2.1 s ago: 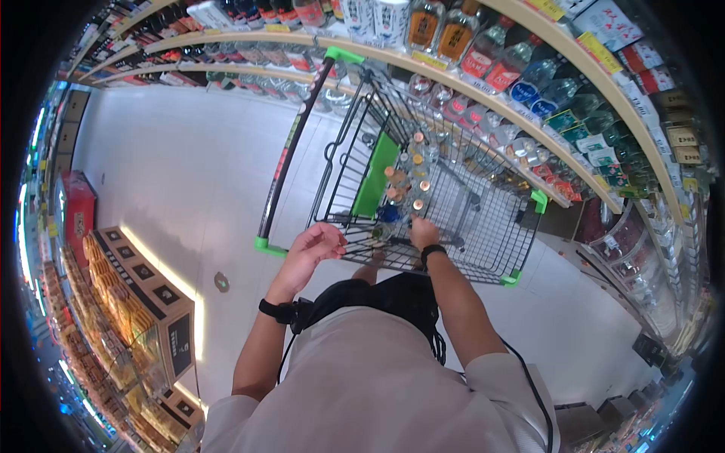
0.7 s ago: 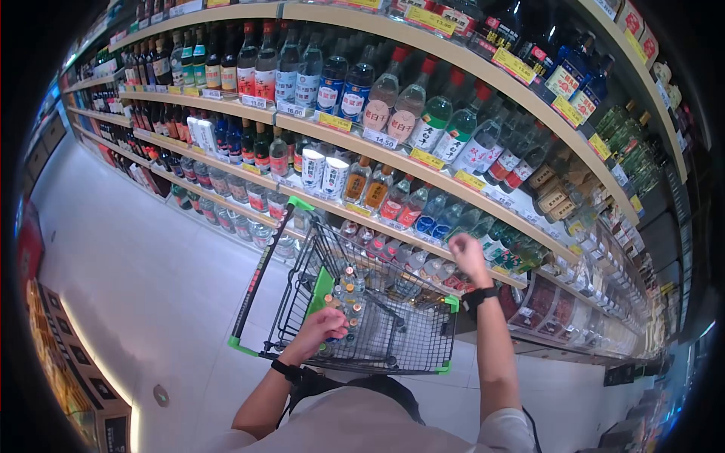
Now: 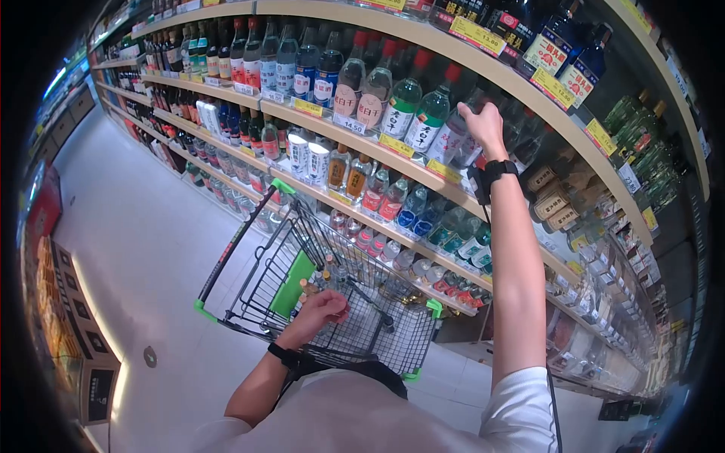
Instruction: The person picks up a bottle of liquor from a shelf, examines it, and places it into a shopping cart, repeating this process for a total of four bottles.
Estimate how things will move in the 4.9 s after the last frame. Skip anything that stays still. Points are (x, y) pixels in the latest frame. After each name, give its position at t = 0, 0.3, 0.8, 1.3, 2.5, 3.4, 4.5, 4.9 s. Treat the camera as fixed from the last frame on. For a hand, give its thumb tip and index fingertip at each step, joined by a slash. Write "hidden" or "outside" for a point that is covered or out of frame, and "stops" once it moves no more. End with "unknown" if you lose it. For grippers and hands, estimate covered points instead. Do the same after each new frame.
clear liquor bottle with dark green cap and red-lettered white label: (472, 144) (473, 145) (475, 136) (400, 228) (311, 214) (314, 199) (327, 215) (335, 256)
left hand: (340, 302)/(344, 303) (339, 304)/(343, 305) (342, 290)/(346, 292) (355, 248)/(361, 226) (273, 233)/(308, 231) (278, 211)/(318, 211) (293, 225)/(326, 239) (305, 261)/(333, 279)
right hand: (460, 106)/(479, 110) (459, 108)/(478, 109) (477, 123)/(493, 111) (428, 183)/(434, 167) (321, 136)/(322, 125) (304, 132)/(328, 117) (351, 146)/(368, 140) (363, 198)/(367, 186)

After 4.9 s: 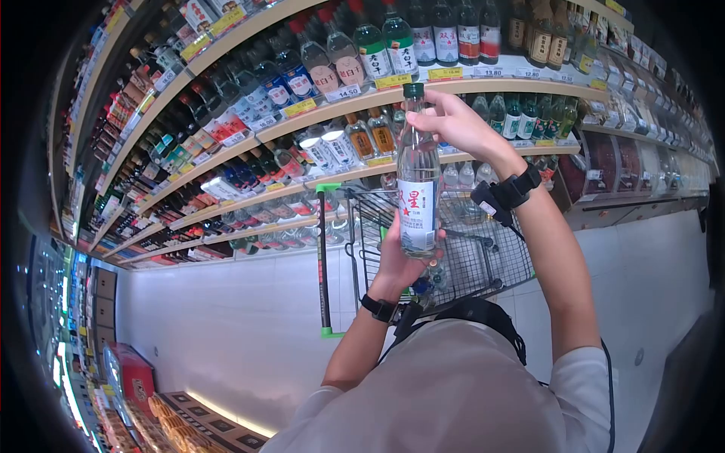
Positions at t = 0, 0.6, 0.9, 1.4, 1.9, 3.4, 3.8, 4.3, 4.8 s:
clear liquor bottle with dark green cap and red-lettered white label: (418, 183) (460, 201) (483, 220) (492, 247) (459, 277) (435, 296) (443, 284) stops
left hand: (397, 209)/(430, 206) (446, 230)/(466, 223) (483, 243)/(498, 239) (487, 269)/(486, 261) (428, 292)/(438, 292) (346, 291)/(360, 294) (344, 275)/(355, 279) (374, 251)/(384, 252) (402, 224)/(413, 224)
right hand: (407, 114)/(402, 108) (479, 125)/(469, 133) (514, 158)/(513, 164) (524, 204)/(519, 198) (479, 273)/(479, 261) (445, 293)/(445, 290) (452, 287)/(453, 283) (463, 258)/(462, 257) (469, 167)/(469, 170)

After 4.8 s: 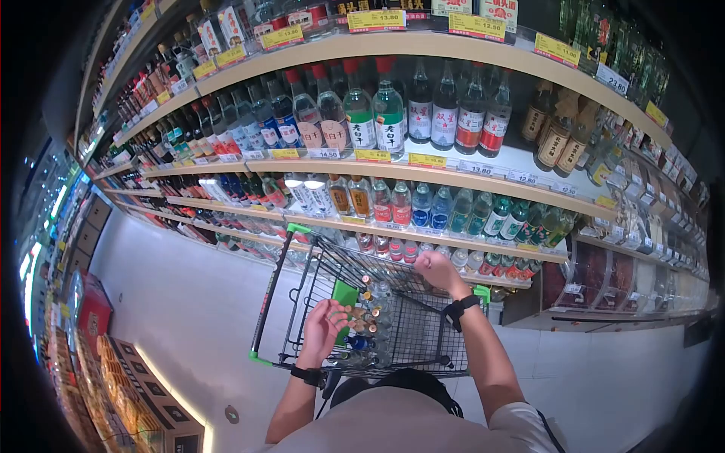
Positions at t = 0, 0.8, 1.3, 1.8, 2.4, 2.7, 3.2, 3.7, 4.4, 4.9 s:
clear liquor bottle with red cap and green-white label: (389, 114) (389, 115) (394, 117) (401, 120) (418, 139) (383, 198) (369, 218) (361, 223) (345, 224) (342, 224)
left hand: (325, 301)/(336, 304) (299, 306)/(308, 307) (280, 312)/(290, 313) (281, 312)/(292, 313) (311, 288)/(323, 285) (332, 254)/(342, 232) (326, 264)/(353, 251) (332, 276)/(331, 259) (311, 268)/(342, 255) (302, 263)/(339, 251)
right hand: (420, 263)/(420, 264) (384, 97)/(399, 75) (377, 88)/(393, 87) (385, 99)/(400, 86) (413, 112)/(432, 99) (376, 155)/(389, 143) (375, 148)/(367, 158) (359, 152)/(346, 155) (326, 181)/(351, 155) (309, 190)/(333, 154)

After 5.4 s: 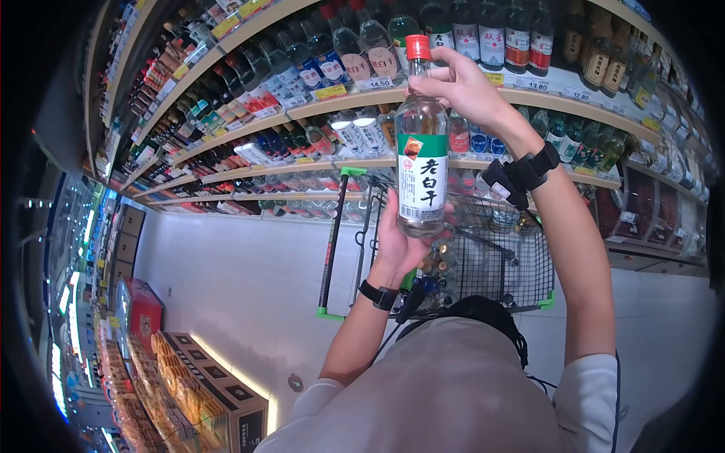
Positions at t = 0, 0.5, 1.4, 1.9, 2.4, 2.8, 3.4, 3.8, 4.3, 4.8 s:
clear liquor bottle with red cap and green-white label: (421, 153) (437, 148) (499, 172) (503, 229) (485, 239) (466, 239) (453, 238) (453, 239) (439, 228) (439, 228)
left hand: (385, 189)/(434, 182) (406, 190)/(443, 182) (505, 209)/(499, 197) (461, 272)/(457, 264) (444, 271)/(445, 268) (430, 284)/(431, 281) (411, 290)/(410, 288) (413, 287)/(412, 285) (431, 272)/(431, 268) (456, 255)/(455, 251)
right hand: (410, 81)/(417, 59) (430, 81)/(451, 56) (531, 104)/(525, 111) (514, 214)/(519, 206) (494, 227)/(497, 219) (472, 227)/(474, 220) (460, 225)/(459, 219) (461, 227)/(460, 216) (483, 252)/(483, 247) (533, 261)/(531, 258)

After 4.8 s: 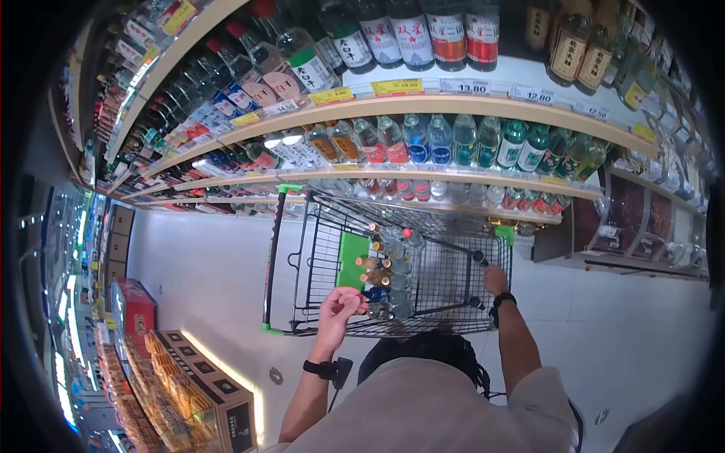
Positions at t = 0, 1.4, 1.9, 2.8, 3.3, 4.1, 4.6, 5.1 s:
wire shopping cart with green trim: (397, 268) (375, 260) (356, 259) (339, 255) stops
left hand: (357, 299)/(358, 294) (257, 322)/(261, 309) (247, 316)/(240, 301) (249, 319)/(244, 312) (245, 296)/(241, 288) (253, 286)/(248, 274) (250, 277)/(248, 267) (225, 267)/(224, 258)
right hand: (487, 277)/(486, 274) (477, 320)/(495, 308) (448, 323)/(467, 309) (421, 308)/(427, 309) (396, 207)/(400, 213) (321, 62)/(325, 53) (281, 61)/(311, 26) (276, 71)/(296, 33)

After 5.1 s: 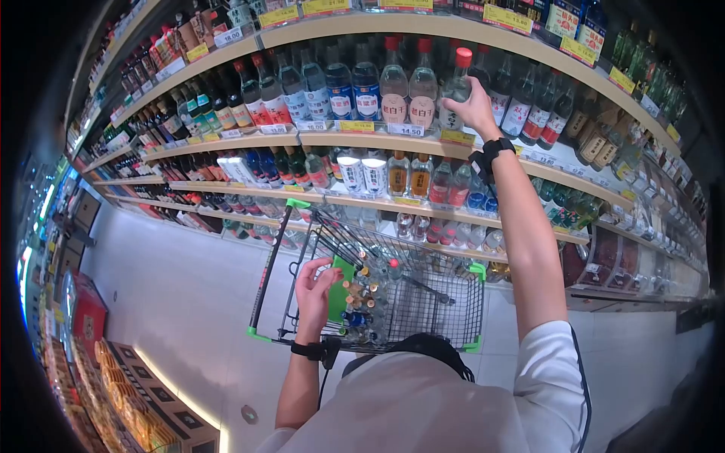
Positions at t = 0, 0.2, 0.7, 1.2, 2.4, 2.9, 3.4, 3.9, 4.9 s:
clear liquor bottle with red cap and green-white label: (457, 96) (469, 89) (468, 131) (434, 172) (446, 182) (445, 188) (440, 187) (456, 188) (470, 192)
left hand: (331, 272)/(328, 262) (335, 263)/(335, 248) (389, 188)/(399, 175) (391, 194)/(437, 199) (416, 207)/(435, 199) (414, 216)/(430, 211) (412, 221)/(428, 214) (421, 219)/(434, 212) (433, 217)/(451, 213)
right hand: (445, 101)/(466, 80) (456, 94)/(476, 70) (470, 100)/(473, 99) (465, 117)/(451, 123) (456, 132)/(440, 128) (454, 120)/(432, 126) (454, 115)/(434, 121) (478, 112)/(452, 119) (498, 121)/(467, 119)

